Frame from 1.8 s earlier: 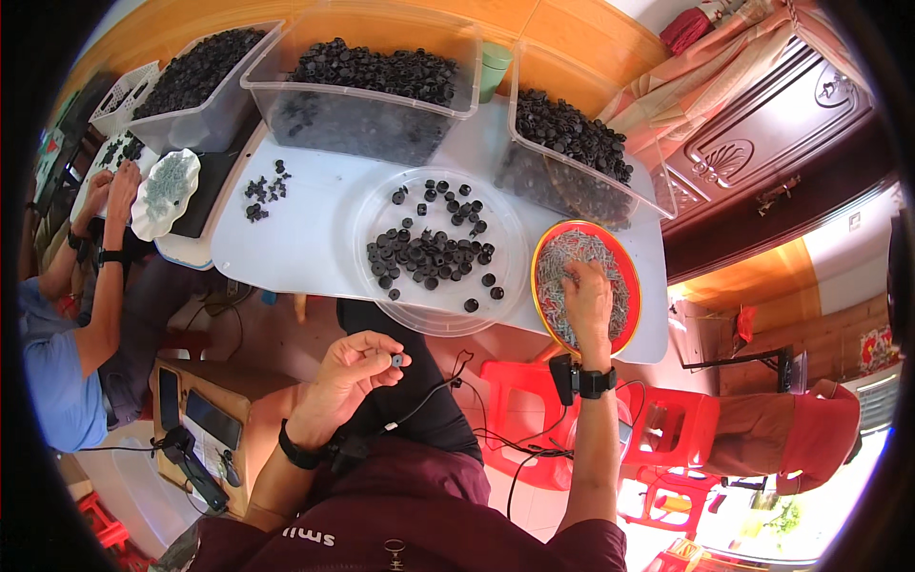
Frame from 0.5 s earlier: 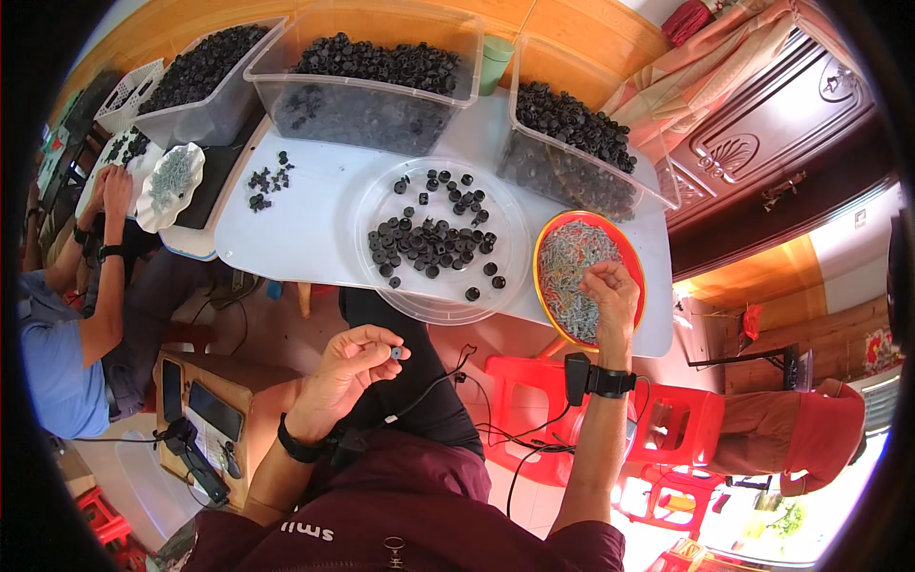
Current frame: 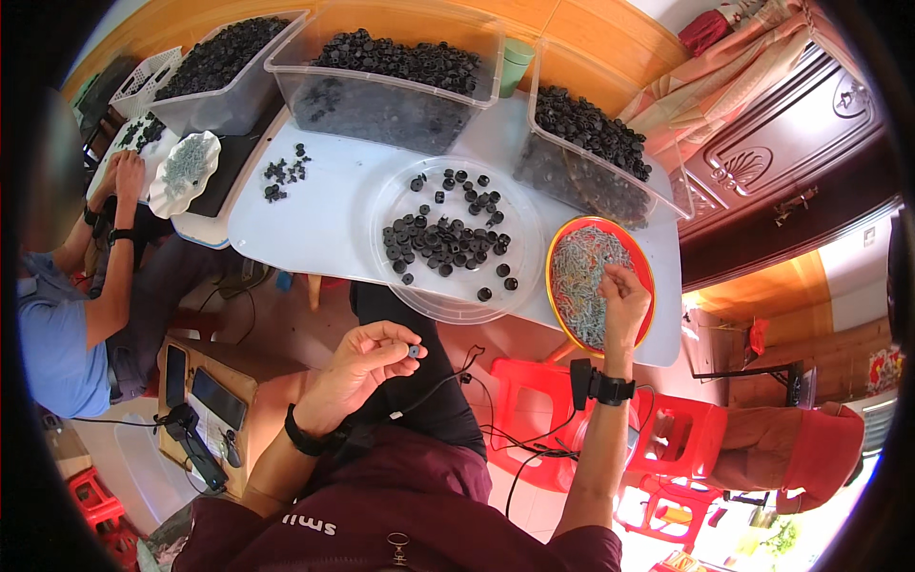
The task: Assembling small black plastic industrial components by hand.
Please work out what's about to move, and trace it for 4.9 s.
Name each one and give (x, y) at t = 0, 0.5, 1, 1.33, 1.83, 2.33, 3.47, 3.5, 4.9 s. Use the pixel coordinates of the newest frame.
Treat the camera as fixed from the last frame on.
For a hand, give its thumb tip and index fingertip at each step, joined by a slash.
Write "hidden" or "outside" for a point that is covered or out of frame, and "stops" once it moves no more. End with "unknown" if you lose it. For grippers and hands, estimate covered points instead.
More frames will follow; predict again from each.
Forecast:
small black plastic wheel: (415, 350) (416, 351) (420, 356) (421, 363) (429, 357) (477, 346) hidden hidden (460, 348)
left hand: (400, 344)/(413, 337) (404, 348)/(415, 339) (406, 357)/(414, 346) (411, 364)/(417, 355) (417, 355)/(427, 349) (456, 335)/(458, 335) (453, 266)/(449, 260) (455, 270)/(452, 264) (406, 343)/(422, 326)
right hand: (606, 279)/(606, 267) (579, 300)/(579, 293) (439, 357)/(443, 342) (435, 364)/(436, 356) (431, 366)/(439, 358) (469, 354)/(481, 343) (459, 381)/(465, 372) (461, 382)/(465, 372) (451, 365)/(461, 357)

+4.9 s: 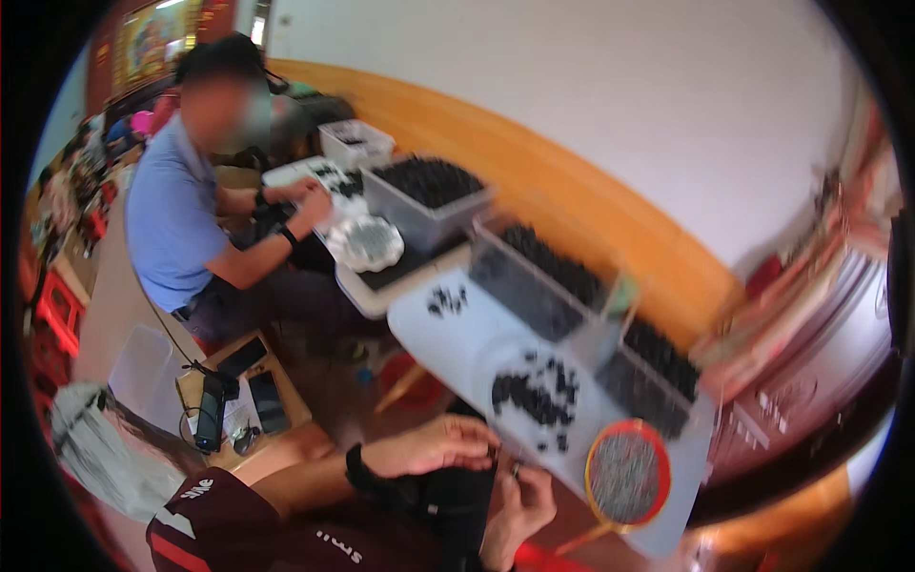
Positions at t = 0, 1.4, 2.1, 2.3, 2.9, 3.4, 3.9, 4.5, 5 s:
small black plastic wheel: (516, 468) (486, 453) (487, 463) (487, 461) (489, 461) (486, 462) (492, 465) stops
right hand: (502, 477)/(514, 474) (479, 456)/(495, 452) (479, 467)/(495, 467) (480, 466)/(496, 466) (483, 467)/(496, 469) (476, 466)/(493, 468) (481, 470)/(495, 471) stops

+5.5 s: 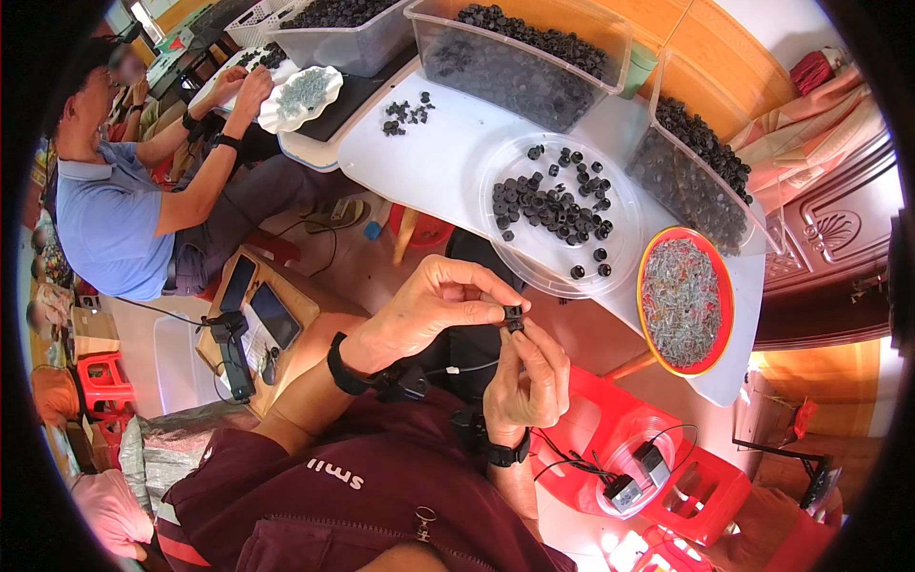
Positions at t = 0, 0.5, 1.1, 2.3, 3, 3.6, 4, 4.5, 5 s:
small black plastic wheel: (515, 323) (515, 316) (511, 301) (510, 298) (500, 303) (492, 297) (489, 310) (487, 312) (472, 312)
small black plastic wheel: (513, 312) (515, 307) (510, 294) (505, 293) hidden hidden hidden hidden hidden
left hand: (499, 317)/(512, 303) (501, 310)/(515, 298) (500, 300)/(509, 291) (495, 291)/(515, 285) (486, 300)/(498, 293) (479, 295)/(483, 286) (483, 300)/(490, 291) (478, 306)/(489, 310) (464, 305)/(475, 309)
right hand: (505, 328)/(518, 330) (508, 323)/(522, 322) (506, 312)/(524, 302) (502, 300)/(515, 289) (492, 304)/(502, 292) (486, 301)/(496, 284) (478, 316)/(491, 294) (481, 313)/(491, 296) (465, 314)/(475, 290)

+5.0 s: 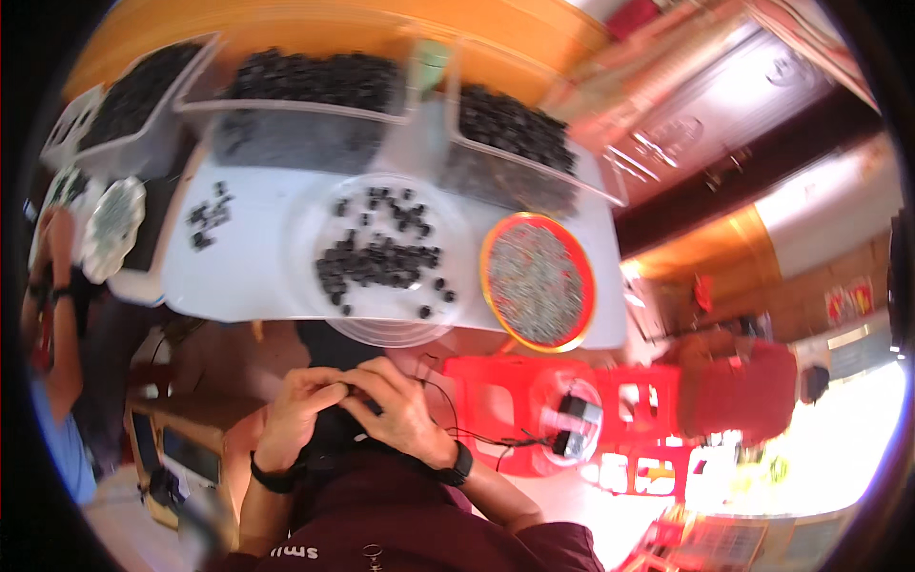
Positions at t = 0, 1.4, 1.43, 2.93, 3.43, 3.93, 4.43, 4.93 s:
thin metal pin: hidden hidden hidden hidden hidden (490, 335) (452, 350) (450, 354)
left hand: (342, 387)/(353, 385) (398, 381)/(402, 381) (397, 380)/(401, 381) (380, 380)/(386, 383) (371, 313)/(373, 304) (415, 309)/(424, 294) (408, 286)/(406, 274) (411, 276)/(407, 265)
right hand: (346, 395)/(344, 373) (576, 189)/(584, 170) (579, 196)/(587, 178) (533, 266)/(536, 265) (537, 286)/(539, 278) (494, 341)/(494, 332) (458, 356)/(457, 348) (454, 360)/(454, 351)

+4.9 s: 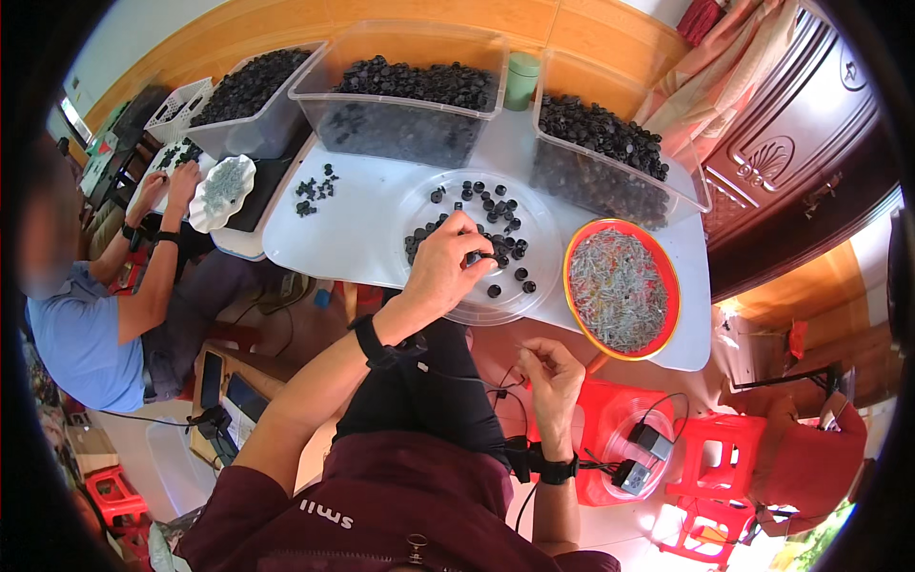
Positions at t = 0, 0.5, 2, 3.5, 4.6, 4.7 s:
thin metal pin: (520, 347) (498, 335) (454, 344) hidden hidden hidden
small black plastic wheel: (472, 257) hidden (452, 341) (457, 336) (443, 345) (443, 346)
left hand: (492, 264)/(489, 252) (455, 303)/(466, 299) (443, 345)/(450, 336) (427, 320)/(445, 307) (422, 337)/(435, 324) (423, 338)/(434, 324)
right hand: (523, 354)/(525, 345) (506, 337)/(504, 332) (453, 349)/(464, 341) (455, 354)/(466, 338) (442, 359)/(449, 341) (442, 359)/(449, 341)

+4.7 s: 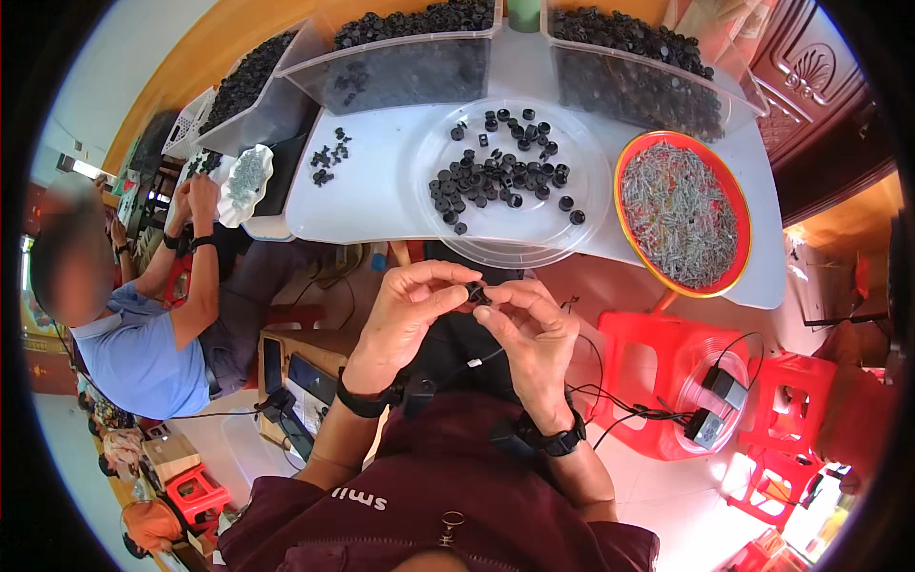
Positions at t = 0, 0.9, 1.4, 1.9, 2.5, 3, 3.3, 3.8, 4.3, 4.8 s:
left hand: (458, 292)/(470, 275) (465, 301)/(475, 283) (465, 302)/(475, 283) (464, 308)/(473, 287) (463, 310)/(474, 286) (473, 313)/(483, 289) stops
right hand: (482, 314)/(487, 292) (477, 314)/(490, 298) (482, 315)/(498, 302) (480, 318)/(495, 309) (482, 319)/(492, 315) (489, 318)/(505, 312) unknown

